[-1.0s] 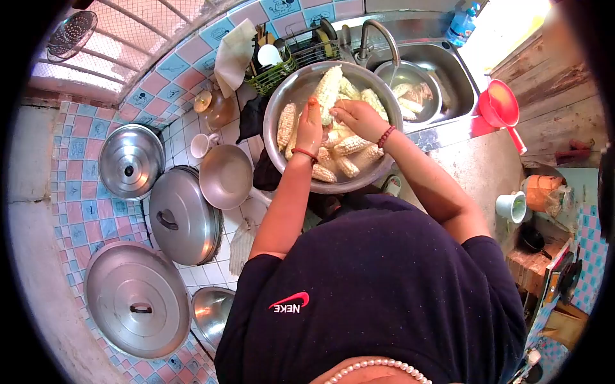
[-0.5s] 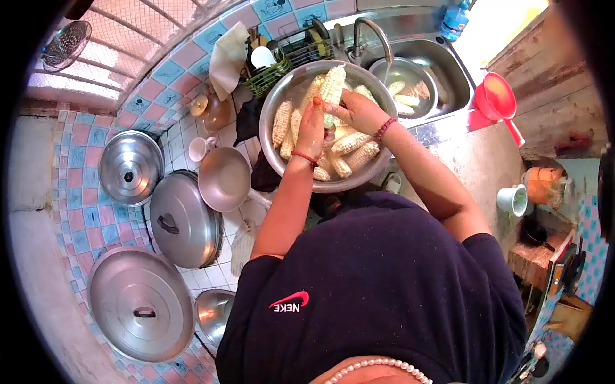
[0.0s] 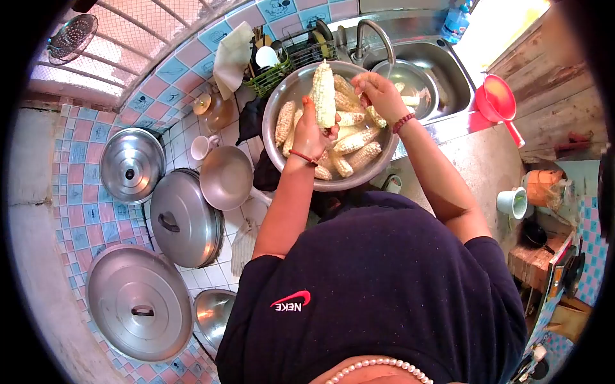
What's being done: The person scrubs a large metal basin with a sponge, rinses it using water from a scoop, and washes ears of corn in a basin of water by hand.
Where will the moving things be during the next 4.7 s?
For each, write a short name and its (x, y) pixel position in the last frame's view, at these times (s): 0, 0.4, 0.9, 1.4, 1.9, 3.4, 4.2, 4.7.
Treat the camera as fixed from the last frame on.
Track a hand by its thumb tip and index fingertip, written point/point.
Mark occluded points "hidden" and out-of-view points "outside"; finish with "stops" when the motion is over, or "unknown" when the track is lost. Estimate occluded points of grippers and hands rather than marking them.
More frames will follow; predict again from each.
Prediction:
pale husked ear of corn: (324, 94) (323, 98) (317, 103) (319, 102) (306, 96) (303, 82) (332, 80) (363, 94)
left hand: (305, 96)/(330, 103) (308, 98)/(329, 104) (299, 103)/(331, 115) (302, 102)/(324, 105) (290, 101)/(313, 100) (308, 94)/(299, 85) (326, 94)/(320, 75) (319, 112)/(319, 107)
right hand: (357, 81)/(353, 89) (335, 105)/(341, 107) (333, 89)/(337, 96) (329, 96)/(328, 97) (337, 106)/(336, 108) (347, 124)/(340, 109) (329, 89)/(329, 71) (358, 101)/(360, 86)

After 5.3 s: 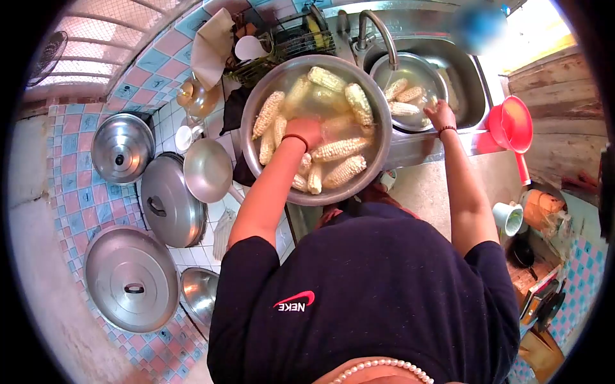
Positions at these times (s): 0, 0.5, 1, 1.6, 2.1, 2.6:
pale yellow husked ear of corn: (358, 104) (346, 94) (351, 105) (316, 121) (327, 121) (311, 121)
left hand: (324, 133)/(318, 124) (321, 116)/(324, 103) (319, 103)/(320, 101) (316, 119)/(325, 105) (313, 118)/(322, 117) (295, 113)/(320, 111)
right hand: (426, 108)/(438, 101) (351, 105)/(356, 87) (344, 118)/(366, 95) (305, 92)/(303, 85) (316, 86)/(332, 76) (310, 107)/(317, 102)

